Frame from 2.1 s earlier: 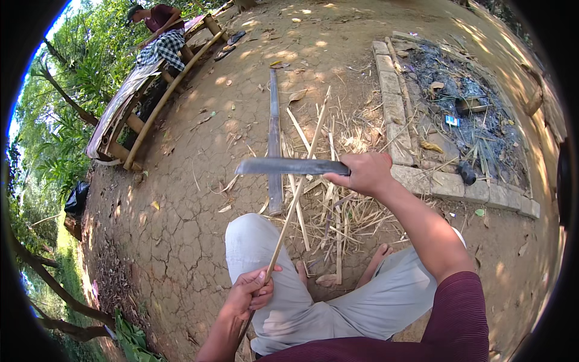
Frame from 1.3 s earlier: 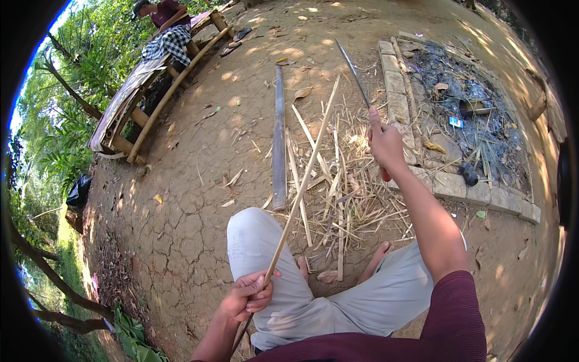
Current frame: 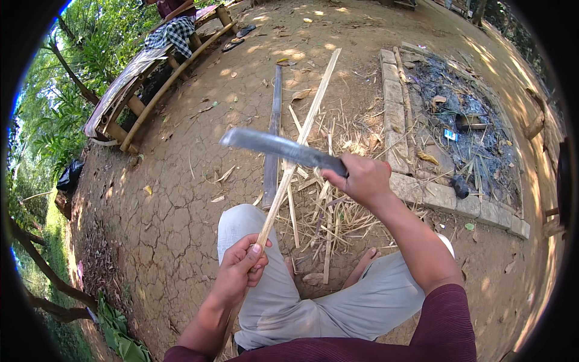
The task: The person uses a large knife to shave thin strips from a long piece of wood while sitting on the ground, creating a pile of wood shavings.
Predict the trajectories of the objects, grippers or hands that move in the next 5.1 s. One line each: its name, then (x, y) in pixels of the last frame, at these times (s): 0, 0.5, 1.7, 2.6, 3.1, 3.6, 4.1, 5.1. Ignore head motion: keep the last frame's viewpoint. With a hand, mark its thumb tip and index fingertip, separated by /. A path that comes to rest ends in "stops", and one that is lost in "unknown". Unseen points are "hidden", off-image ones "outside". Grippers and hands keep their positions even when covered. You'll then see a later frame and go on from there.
large machete knife: (300, 154) (312, 146) (281, 203) (283, 200) (326, 129) (289, 174) (308, 158) (299, 161)
long pale bamboo strip: (282, 190) (282, 201) (279, 179) (287, 178) (289, 191) (280, 194) (288, 202) (282, 201)
left hand: (257, 245)/(268, 247) (256, 259)/(263, 263) (268, 223)/(280, 222) (264, 244)/(273, 246) (267, 256)/(273, 258) (261, 254)/(268, 255) (269, 262)/(275, 265) (259, 271)/(264, 273)
right hand: (322, 175)/(349, 172) (333, 164)/(358, 159) (302, 216)/(334, 203) (304, 212)/(340, 194) (344, 152)/(371, 153) (308, 194)/(342, 186) (329, 177)/(361, 174) (324, 176)/(351, 171)

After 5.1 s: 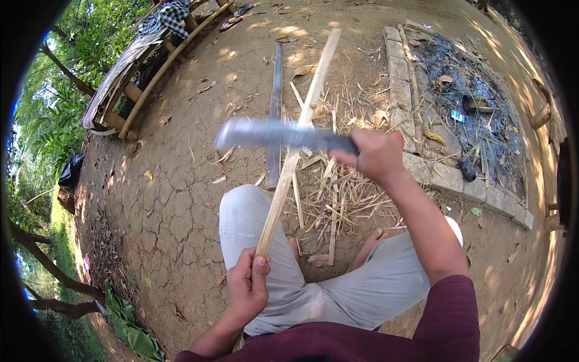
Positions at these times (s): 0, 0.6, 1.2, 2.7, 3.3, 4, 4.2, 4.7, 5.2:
large machete knife: (303, 138) (296, 173) (314, 113) (376, 83) (292, 167) (339, 93) (319, 106) (350, 75) (296, 163)
long pale bamboo strip: (285, 181) (293, 178) (293, 179) (315, 191) (296, 191) (294, 195) (287, 192) (266, 201) (295, 199)
left hand: (262, 257)/(267, 258) (264, 254)/(269, 256) (263, 257)/(267, 262) (297, 208)/(312, 210) (301, 177)/(310, 194) (295, 198)/(299, 214) (288, 197)/(292, 215) (266, 210)/(276, 223) (294, 208)/(301, 217)
right hand: (330, 154)/(359, 148) (324, 167)/(354, 153) (334, 137)/(360, 140) (349, 121)/(353, 133) (314, 185)/(345, 167) (355, 126)/(385, 126) (338, 135)/(369, 138) (365, 104)/(377, 133) (320, 179)/(356, 166)

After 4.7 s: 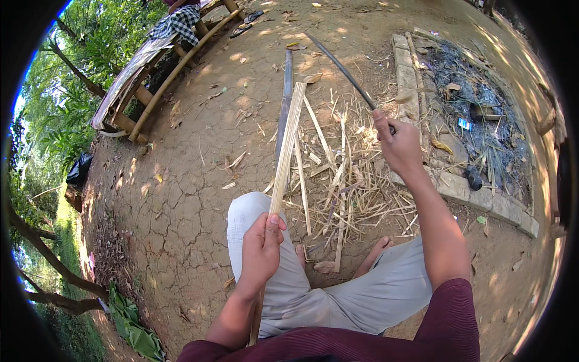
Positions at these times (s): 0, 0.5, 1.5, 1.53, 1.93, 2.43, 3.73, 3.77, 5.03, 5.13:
large machete knife: (357, 86) (305, 172) (289, 200) (288, 200) (322, 155) (321, 147) (327, 131) (326, 128) (319, 128) (301, 156)
long pale bamboo strip: (275, 208) (303, 206) (310, 180) (310, 179) (301, 204) (291, 208) (290, 219) (290, 216) stops
left hand: (275, 216)/(284, 229) (302, 215)/(308, 224) (300, 215)/(303, 217) (300, 214)/(302, 216) (298, 217)/(302, 225) (287, 217)/(292, 226) (286, 229)/(290, 240) (283, 228)/(286, 239) (289, 230)/(295, 234) (291, 228)/(299, 226)
right hand: (372, 114)/(383, 143) (328, 187)/(362, 175) (313, 213)/(348, 191) (314, 210)/(349, 189) (341, 173)/(375, 156) (335, 166)/(367, 160) (337, 155)/(368, 151) (339, 151)/(369, 149) (337, 151)/(366, 152) (324, 171)/(354, 164)

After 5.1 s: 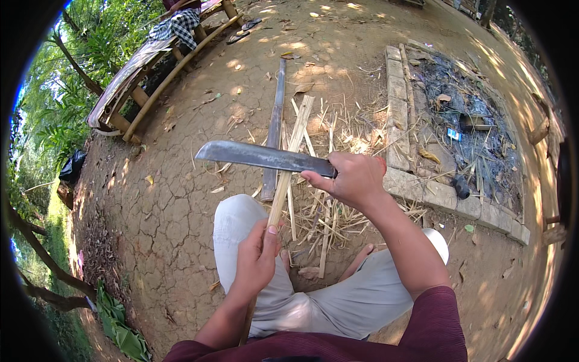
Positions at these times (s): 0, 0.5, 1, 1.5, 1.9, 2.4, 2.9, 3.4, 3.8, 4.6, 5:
large machete knife: (285, 160) (320, 110) (284, 148) (284, 180) (313, 145) (287, 132) (347, 92) (283, 154) (280, 186) (320, 149) (361, 85)
long pale bamboo strip: (275, 215) (288, 209) (304, 179) (311, 158) (298, 178) (271, 176) (288, 208) (278, 185) (306, 164) (287, 204) (237, 228)
left hand: (273, 229)/(281, 228) (280, 220)/(288, 223) (303, 179)/(314, 189) (300, 193)/(302, 200) (294, 195)/(295, 200) (267, 188)/(280, 194) (286, 216)/(289, 227) (276, 195)/(286, 205) (292, 195)/(299, 206) (277, 216)/(278, 230) (236, 207)/(245, 225)
right hand: (305, 175)/(337, 170) (304, 169)/(312, 184) (311, 179)/(333, 172) (307, 196)/(346, 175) (341, 155)/(375, 147) (317, 160)/(350, 160) (357, 127)/(381, 134) (311, 176)/(348, 170) (307, 201)/(344, 180) (350, 150)/(379, 148) (369, 113)/(378, 145)

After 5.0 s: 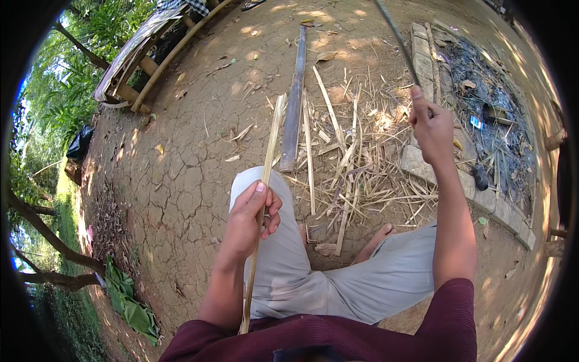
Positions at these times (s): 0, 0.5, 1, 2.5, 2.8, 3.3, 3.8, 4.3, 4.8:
large machete knife: (405, 59) (302, 166) (344, 122) (389, 80) (317, 99) (307, 176) (329, 80) (320, 139) (403, 62)
long pale bamboo strip: (261, 206) (312, 144) (311, 173) (319, 184) (321, 171) (327, 149) (313, 165) (326, 175) (283, 186)
left hand: (261, 182)/(270, 202) (299, 167)/(307, 182) (300, 177)/(304, 200) (310, 190)/(323, 207) (313, 172)/(323, 193) (306, 180)/(306, 203) (307, 167)/(302, 200) (326, 186)/(324, 210) (283, 163)/(300, 185)
right hand: (414, 90)/(417, 125) (325, 182)/(365, 165) (367, 138)/(402, 128) (378, 102)/(364, 127) (345, 145)/(360, 154) (332, 182)/(365, 158) (364, 135)/(385, 140) (345, 164)/(381, 146) (414, 90)/(407, 128)

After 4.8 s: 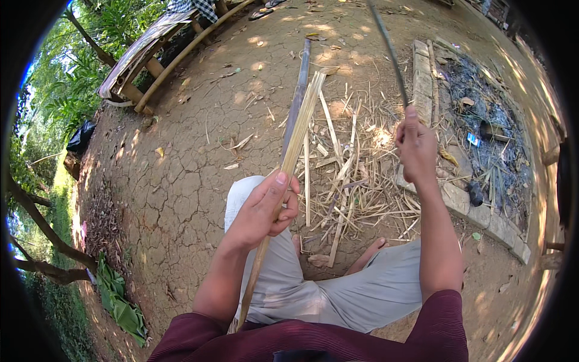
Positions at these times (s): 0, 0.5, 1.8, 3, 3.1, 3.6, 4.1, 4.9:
large machete knife: (399, 80) (361, 90) (352, 133) (296, 154) (275, 167) (296, 170) (310, 174) (309, 177)
long pale bamboo strip: (279, 195) (168, 117) (220, 75) (240, 150) (241, 150) (252, 159) (209, 85) (244, 93)
left hand: (280, 172)/(295, 194) (153, 35)/(178, 52) (76, 20)/(134, 27) (52, 151)/(124, 170) (52, 163)/(127, 178) (116, 174)/(135, 190) (70, 94)/(121, 102) (159, 69)/(204, 63)
right hand: (408, 107)/(401, 143) (375, 110)/(364, 144) (359, 164)/(360, 176) (310, 195)/(320, 198) (305, 202)/(315, 206) (315, 200)/(325, 203) (314, 200)/(318, 209) (311, 197)/(317, 196)

